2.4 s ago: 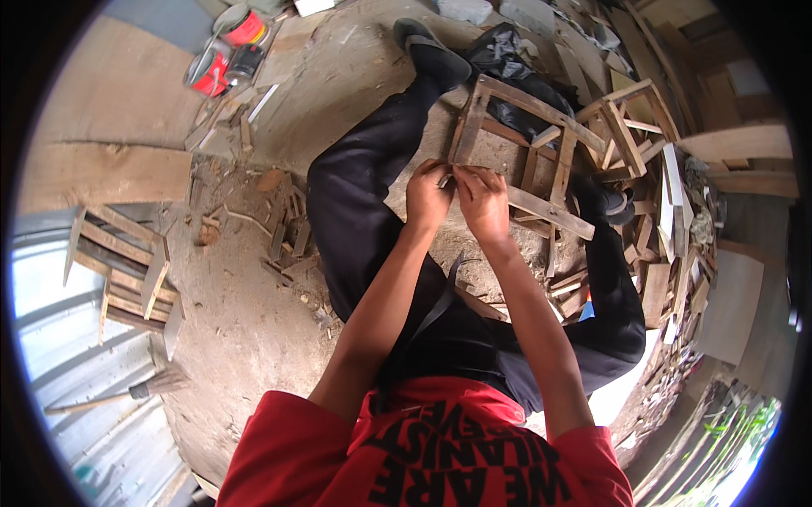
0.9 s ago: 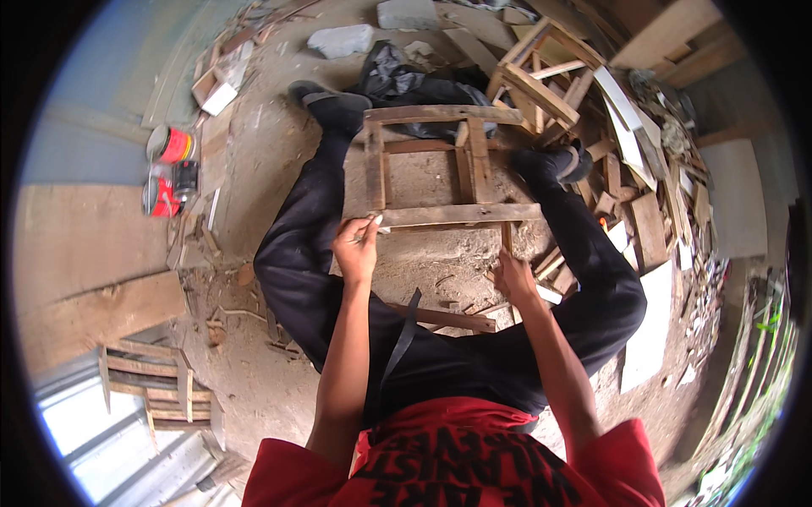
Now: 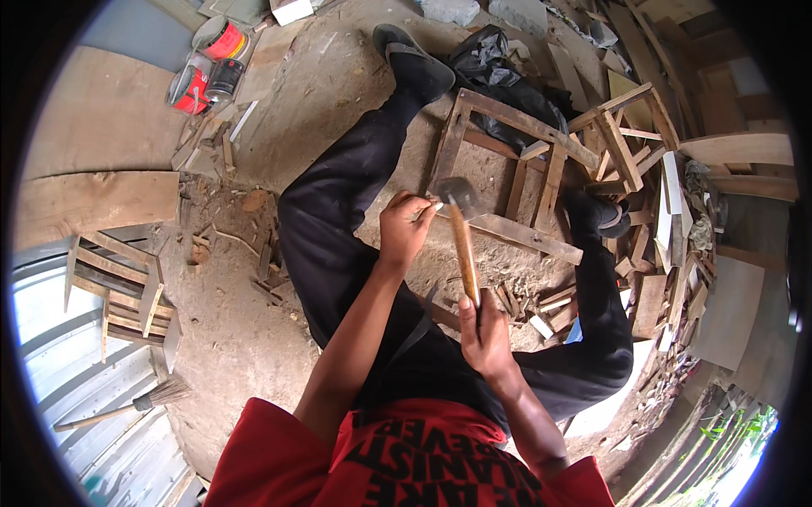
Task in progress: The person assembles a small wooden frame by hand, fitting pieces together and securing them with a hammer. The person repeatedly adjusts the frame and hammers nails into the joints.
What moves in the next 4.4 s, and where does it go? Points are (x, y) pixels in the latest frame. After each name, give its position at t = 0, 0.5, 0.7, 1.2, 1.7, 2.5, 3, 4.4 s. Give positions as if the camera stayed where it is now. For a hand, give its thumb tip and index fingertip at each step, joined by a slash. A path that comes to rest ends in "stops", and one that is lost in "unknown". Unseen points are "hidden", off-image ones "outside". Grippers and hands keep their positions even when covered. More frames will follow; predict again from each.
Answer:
claw hammer with wooden handle: (464, 247) (457, 249) (478, 250) (474, 250) (466, 254) (466, 247) (495, 246) (458, 253)
left hand: (431, 209)/(428, 206) (431, 209)/(427, 205) (432, 208)/(428, 204) (436, 211)/(433, 201) (432, 209)/(429, 202) (434, 207)/(431, 201) (433, 205)/(430, 199) (445, 193)/(438, 181)

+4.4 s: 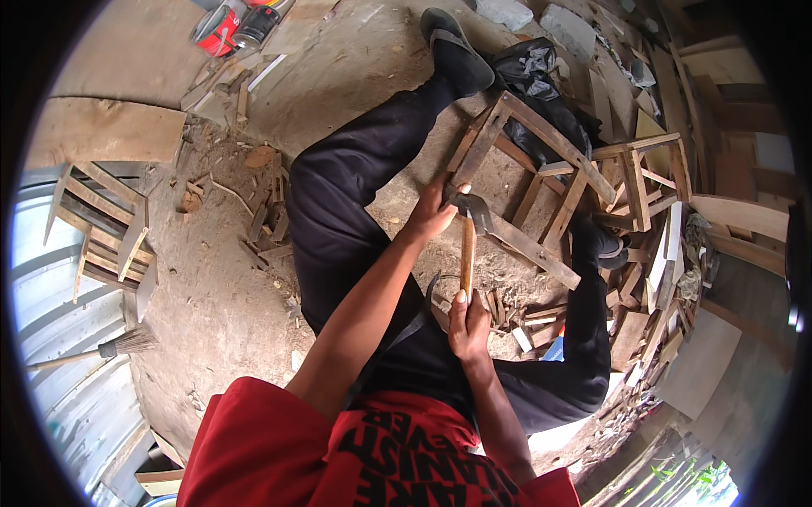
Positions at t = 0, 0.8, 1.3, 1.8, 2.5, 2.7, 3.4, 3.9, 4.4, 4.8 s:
claw hammer with wooden handle: (468, 253) (493, 262) (507, 259) (514, 319) (528, 313) (472, 254) (485, 271) (473, 249) (486, 268) (531, 275)
left hand: (467, 190)/(461, 176) (470, 189)/(468, 180) (476, 192)/(465, 177) (480, 221)/(466, 178) (468, 214)/(459, 176) (461, 200)/(461, 188) (468, 199)/(467, 189) (453, 196)/(455, 185) stops
right hand: (462, 294)/(459, 305) (477, 310)/(464, 320) (483, 306)/(471, 313) (464, 320)/(461, 312) (483, 333)/(467, 332) (464, 296)/(459, 307) (460, 308)/(461, 311) (469, 297)/(452, 319) (462, 316)/(450, 325) (483, 321)/(464, 325)

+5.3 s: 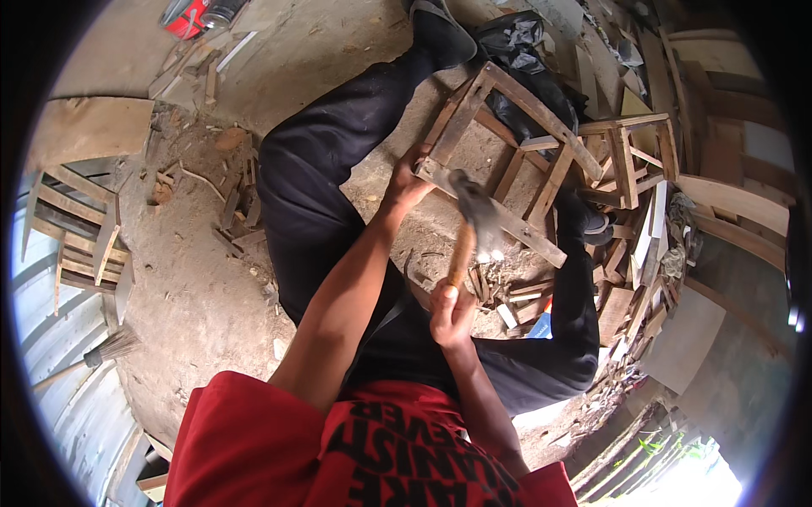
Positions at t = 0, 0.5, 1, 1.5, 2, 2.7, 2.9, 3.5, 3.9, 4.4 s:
claw hammer with wooden handle: (464, 243) (449, 235) (511, 228) (454, 267) (511, 323) (534, 291) (447, 224) (516, 291) (506, 237) (546, 347)
right hand: (445, 285)/(435, 293) (446, 272)/(443, 295) (480, 277)/(456, 300) (439, 307)/(435, 319) (453, 321)/(446, 303) (494, 326)/(454, 316) (447, 270)/(438, 283) (487, 325)/(457, 310) (487, 289)/(464, 303) (488, 348)/(462, 305)

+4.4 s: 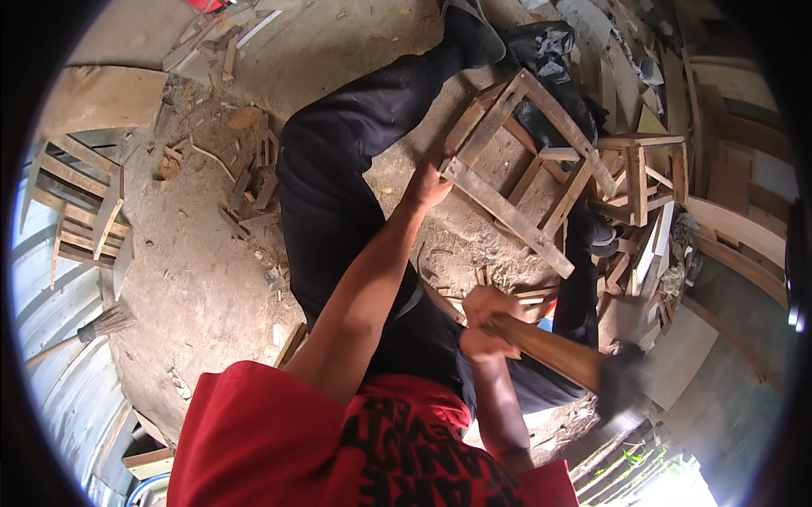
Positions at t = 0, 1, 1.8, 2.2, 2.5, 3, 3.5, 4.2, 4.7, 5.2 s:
small wooden stool frame with white slats: (527, 166) (529, 173) (522, 165) (532, 171) (531, 174) (526, 167) (531, 173) (528, 176) (566, 180) (546, 180)
claw hammer with wooden handle: (558, 355) (479, 232) (473, 239) (478, 234) (523, 319) (462, 225) (488, 248) (515, 297) (523, 301) (505, 251)
left hand: (452, 172)/(453, 157) (449, 179)/(456, 150) (439, 176)/(444, 150) (453, 178)/(460, 151) (456, 178)/(459, 163) (446, 174)/(450, 159) (455, 178)/(458, 161) (507, 98)/(494, 131) (506, 153)/(493, 168) (486, 167)/(485, 148)
right hand: (504, 353)/(479, 308) (476, 272)/(466, 299) (466, 286)/(455, 311) (475, 280)/(455, 306) (477, 307)/(468, 306) (462, 270)/(449, 296) (478, 300)/(459, 326) (497, 333)/(474, 334) (504, 333)/(479, 333) (477, 292)/(466, 299)

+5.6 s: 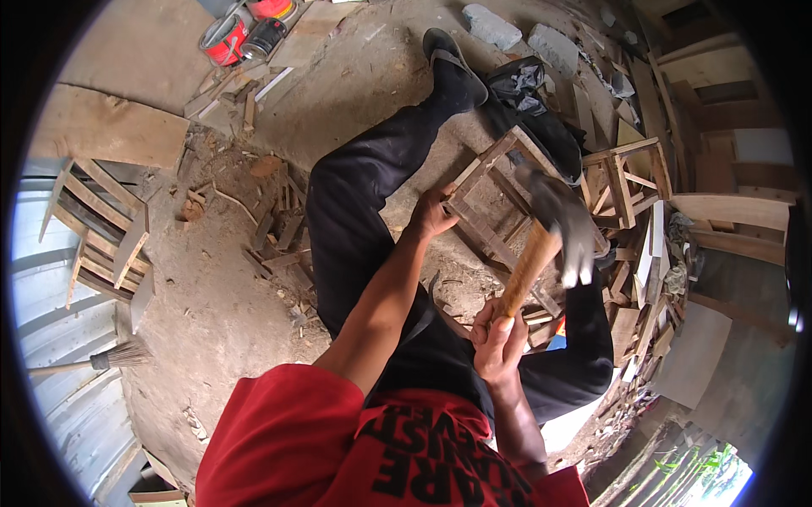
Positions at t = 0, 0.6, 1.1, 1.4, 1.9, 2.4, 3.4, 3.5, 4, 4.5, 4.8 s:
small wooden stool frame with white slats: (520, 213) (527, 216) (529, 218) (519, 220) (528, 207) (547, 240) (508, 222) (508, 224) (499, 232) (488, 227) (497, 230)
claw hammer with wooden handle: (533, 260) (526, 286) (546, 238) (467, 205) (484, 188) (642, 230) (597, 235) (597, 239) (598, 250) (591, 253) (596, 259)
left hand: (457, 210)/(455, 187) (461, 211)/(460, 186) (439, 217)/(416, 201) (443, 218)/(422, 205) (434, 198)/(425, 196) (492, 150)/(502, 164) (422, 179)/(433, 195) (441, 194)/(445, 209) (434, 200)/(439, 214) (423, 203)/(430, 209) (435, 206)/(443, 214)
right hand: (501, 318)/(482, 319) (476, 321)/(481, 308) (515, 264)/(517, 271) (479, 247)/(498, 230) (504, 234)/(512, 223) (613, 249)/(599, 250) (571, 250)/(559, 247) (572, 251)/(560, 248) (571, 265)/(556, 261) (563, 271)/(548, 266) (569, 275)/(554, 269)

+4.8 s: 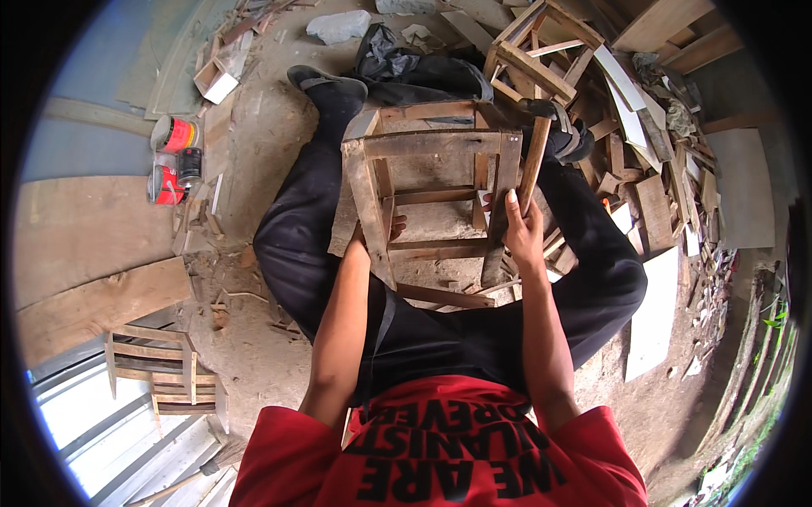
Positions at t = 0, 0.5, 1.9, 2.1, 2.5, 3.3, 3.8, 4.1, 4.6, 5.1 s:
small wooden stool frame with white slats: (434, 193) (429, 183) (419, 127) (442, 149) (440, 164) (411, 118) (416, 112) (416, 112) (413, 115) (421, 116)
claw hammer with wooden handle: (534, 156) (518, 125) (545, 171) (556, 178) (575, 177) (568, 182) (553, 177) (549, 182) (540, 179) (501, 204)
left hand: (380, 206)/(395, 207) (345, 180)/(385, 193) (323, 176)/(379, 177) (339, 175)/(389, 182) (334, 144)/(373, 151) (357, 93)/(344, 101) (480, 128)/(437, 86) (465, 41)/(417, 6) (429, 50)/(409, 39) (325, 85)/(324, 92)
right hand: (512, 191)/(499, 195) (501, 156)/(496, 165) (518, 192)/(513, 185) (531, 200)/(525, 200) (554, 191)/(545, 197) (547, 193)/(536, 199) (533, 194)/(521, 200) (530, 196)/(519, 206) (518, 196)/(511, 208) (523, 154)/(523, 158)

